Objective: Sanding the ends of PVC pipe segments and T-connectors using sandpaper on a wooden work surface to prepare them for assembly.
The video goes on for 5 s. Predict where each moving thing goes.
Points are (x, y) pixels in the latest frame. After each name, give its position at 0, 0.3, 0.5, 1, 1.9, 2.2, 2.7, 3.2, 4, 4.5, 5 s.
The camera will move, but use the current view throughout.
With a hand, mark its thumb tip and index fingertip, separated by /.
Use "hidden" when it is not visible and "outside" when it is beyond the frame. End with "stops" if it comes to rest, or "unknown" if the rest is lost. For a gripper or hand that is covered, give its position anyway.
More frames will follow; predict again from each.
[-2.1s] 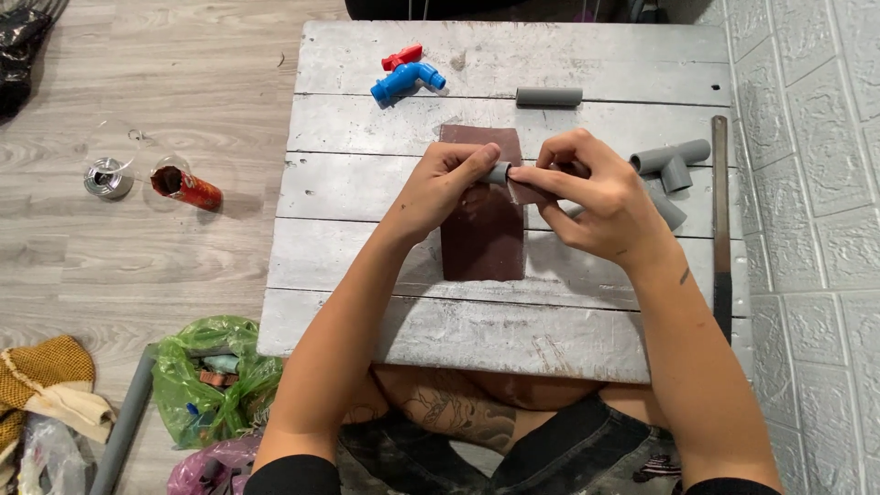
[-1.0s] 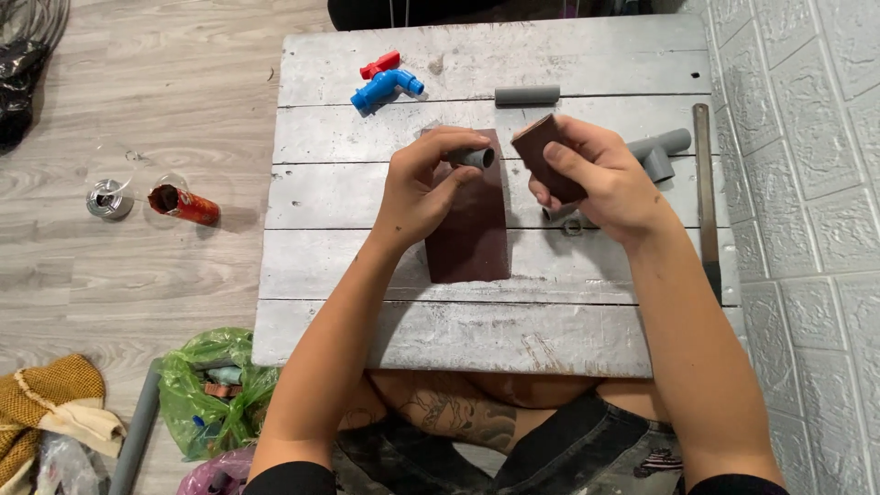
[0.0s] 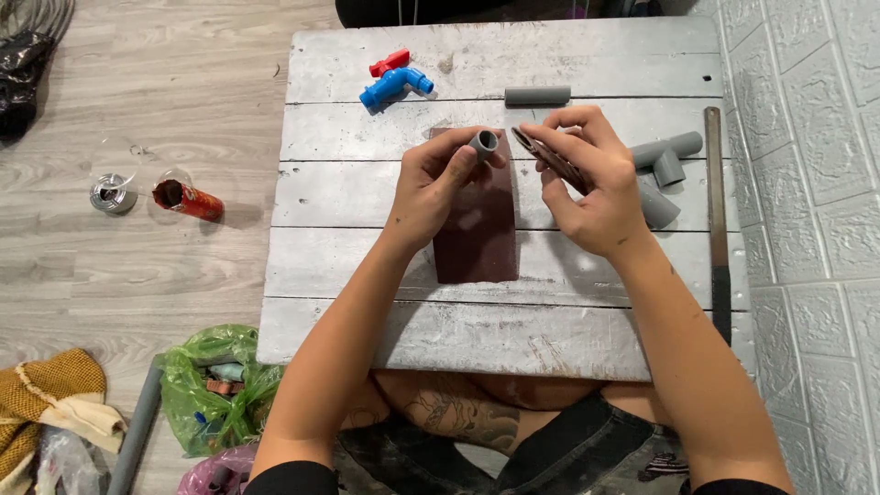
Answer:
short grey PVC pipe segment: (480, 146) (490, 147) (488, 148) (484, 139) (486, 143) (488, 146) (497, 153) (497, 152) (483, 140) (492, 147) (503, 161)
small folded brown sandpaper: (551, 159) (552, 141) (537, 147) (523, 149) (520, 156) (519, 157) (520, 150) (517, 148) (508, 150) (509, 145) (515, 142)
left hand: (473, 146)/(498, 128) (479, 144)/(503, 135) (479, 137)/(491, 129) (485, 143)/(492, 124) (495, 147)/(496, 122) (496, 151)/(495, 124) (499, 164)/(505, 134) (505, 163)/(505, 134) (492, 149)/(490, 119) (499, 158)/(499, 126) (514, 172)/(514, 143)
right hand: (545, 159)/(524, 124) (547, 156)/(538, 102) (543, 153)/(535, 102) (522, 175)/(517, 111) (517, 190)/(511, 125) (518, 191)/(511, 127) (522, 182)/(511, 119) (526, 178)/(509, 114) (515, 186)/(500, 109) (527, 177)/(502, 97) (535, 180)/(509, 101)

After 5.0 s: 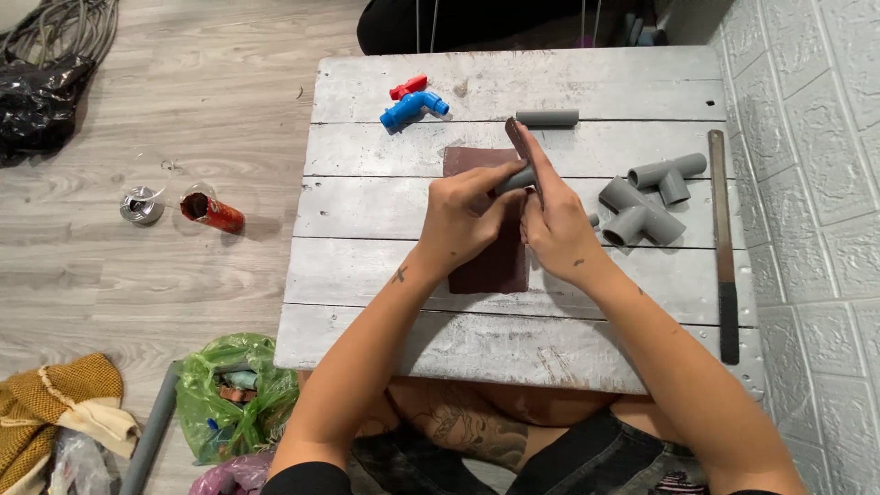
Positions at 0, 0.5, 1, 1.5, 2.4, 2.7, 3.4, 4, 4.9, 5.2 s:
short grey PVC pipe segment: (514, 180) (494, 167) (480, 151) (497, 167) (496, 176) (495, 167) (504, 170) (502, 169) (506, 173) (508, 173)
small folded brown sandpaper: (525, 162) (547, 150) (512, 180) (520, 177) (544, 152) (521, 172) stops
left hand: (524, 190)/(525, 164) (505, 175)/(504, 144) (486, 161)/(485, 130) (506, 172)/(506, 146) (500, 181)/(508, 162) (498, 170)/(504, 150) (511, 178)/(511, 150) (511, 175)/(509, 152) (507, 190)/(513, 156) (509, 190)/(515, 157)
right hand: (544, 198)/(521, 126) (551, 177)/(551, 97) (523, 207)/(510, 136) (524, 208)/(514, 137) (549, 177)/(550, 112) (526, 194)/(527, 129) (526, 200)/(524, 131) (525, 205)/(516, 129) (521, 207)/(523, 134) (522, 209)/(527, 134)

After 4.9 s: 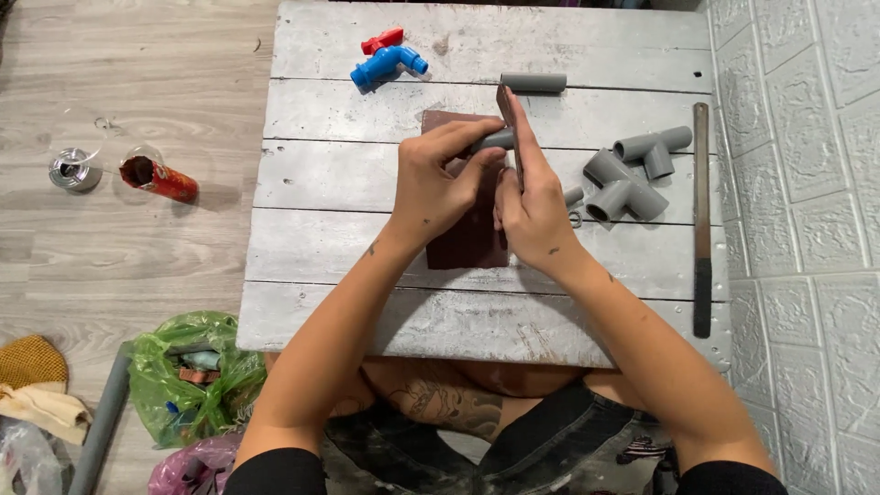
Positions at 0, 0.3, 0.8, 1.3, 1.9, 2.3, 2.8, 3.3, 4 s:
short grey PVC pipe segment: (494, 140) (496, 140) (503, 153) (496, 146) (506, 151) (516, 165) (475, 131) (462, 122) (492, 135)
small folded brown sandpaper: (513, 136) (515, 138) (517, 131) (542, 120) (525, 128) (546, 100) (505, 151) (489, 152) (539, 125)
left hand: (495, 159)/(502, 121) (497, 159)/(504, 122) (502, 171)/(512, 135) (504, 163)/(508, 127) (507, 168)/(516, 134) (522, 180)/(530, 148) (481, 145)/(482, 113) (472, 137)/(472, 107) (478, 140)/(502, 121)
right hand: (509, 177)/(514, 96) (510, 180)/(518, 96) (521, 183)/(519, 92) (540, 161)/(549, 72) (526, 181)/(529, 86) (554, 144)/(564, 54) (509, 184)/(508, 107) (490, 188)/(487, 110) (545, 166)/(551, 83)

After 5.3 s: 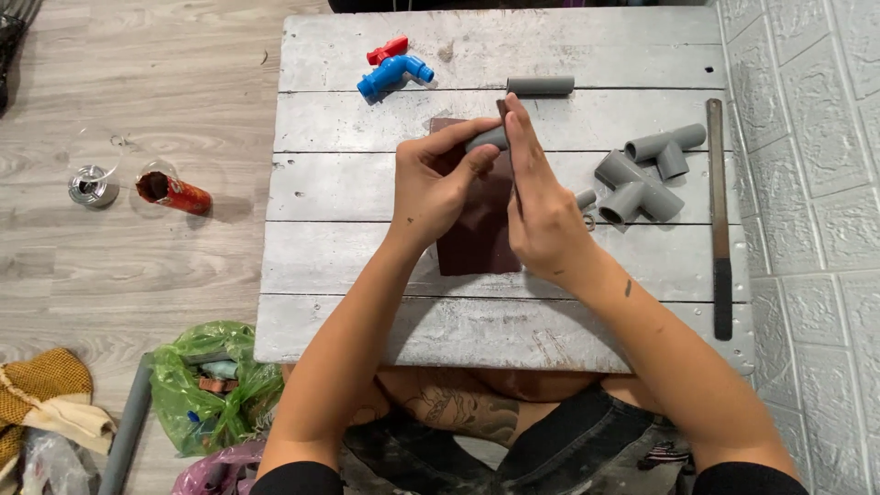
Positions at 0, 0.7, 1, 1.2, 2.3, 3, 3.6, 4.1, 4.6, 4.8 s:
short grey PVC pipe segment: (487, 140) (487, 139) (494, 143) (493, 142) (493, 156) (495, 162) (480, 139) (488, 144) (507, 166) (496, 147)
small folded brown sandpaper: (509, 148) (535, 139) (538, 139) (523, 135) (515, 144) (514, 137) (510, 156) (512, 154) (526, 145) (516, 152)
left hand: (497, 155)/(495, 122) (496, 143)/(495, 113) (503, 151)/(504, 121) (508, 151)/(506, 120) (504, 162)/(507, 137) (503, 167)/(507, 144) (488, 147)/(491, 119) (495, 153)/(498, 126) (518, 171)/(524, 153) (502, 151)/(509, 130)
right hand: (519, 191)/(511, 114) (553, 134)/(554, 121) (552, 137)/(545, 107) (536, 148)/(522, 98) (521, 164)/(509, 108) (519, 158)/(507, 98) (511, 176)/(513, 120) (510, 171)/(514, 118) (529, 154)/(525, 103) (517, 163)/(516, 115)

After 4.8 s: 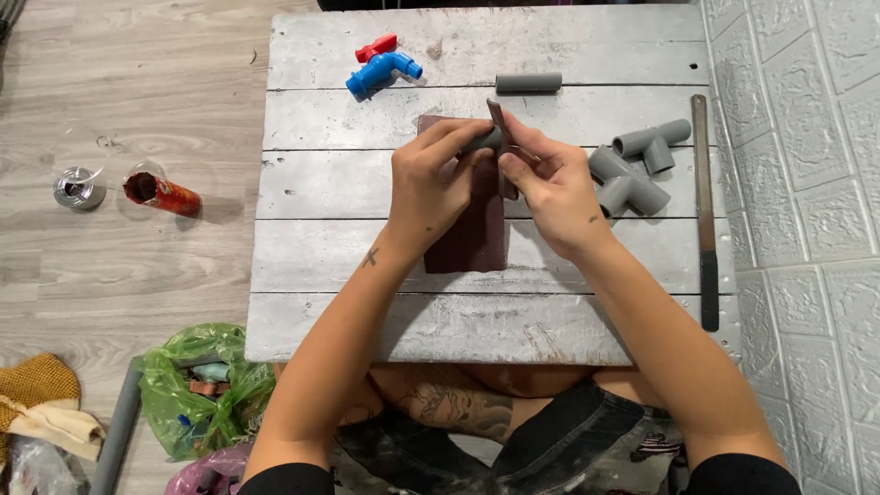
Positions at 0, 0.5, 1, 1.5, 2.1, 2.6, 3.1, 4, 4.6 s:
short grey PVC pipe segment: (483, 140) (493, 149) (491, 156) (480, 159) (480, 143) (479, 141) (475, 137) (486, 141) (475, 139)
small folded brown sandpaper: (502, 146) (518, 124) (512, 135) (501, 137) (504, 136) (506, 146) (499, 147) (509, 145) (496, 147)
left hand: (489, 145)/(495, 124) (493, 165)/(501, 141) (489, 172)/(499, 144) (487, 166)/(496, 147) (479, 158)/(481, 129) (479, 156)/(480, 123) (481, 151)/(478, 124) (491, 162)/(489, 122) (485, 143)/(489, 119)
right hand: (503, 157)/(501, 110) (521, 134)/(520, 83) (507, 155)/(509, 98) (495, 155)/(501, 101) (508, 153)/(497, 107) (503, 166)/(490, 107) (503, 170)/(492, 111) (509, 168)/(507, 105) (499, 160)/(494, 105)

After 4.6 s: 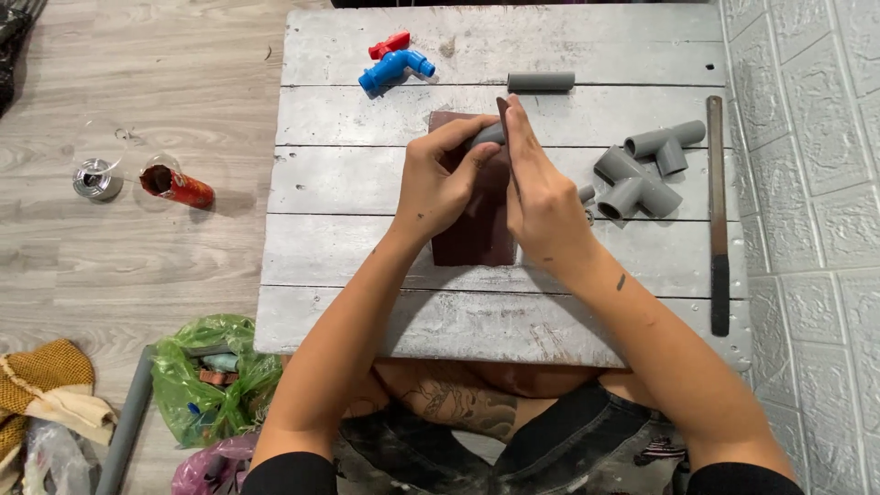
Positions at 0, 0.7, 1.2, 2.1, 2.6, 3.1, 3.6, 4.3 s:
short grey PVC pipe segment: (487, 136) (462, 129) (505, 169) (572, 165) (572, 165) (499, 139) (505, 250) (471, 114)
small folded brown sandpaper: (509, 146) (532, 148) (524, 170) (524, 170) (524, 170) (524, 170) (524, 170) (540, 118)
left hand: (497, 141)/(502, 118) (469, 136)/(474, 111) (499, 154)/(485, 142) outside/(808, 460) (538, 208)/(581, 185) (503, 139)/(507, 116) (501, 261)/(519, 228) (460, 111)/(483, 94)
right hand: (511, 160)/(507, 103) (554, 174)/(520, 134) (647, 217)/(649, 156) (685, 221)/(618, 138) (562, 170)/(592, 154) (507, 152)/(536, 101) (518, 164)/(532, 126) (542, 114)/(561, 90)

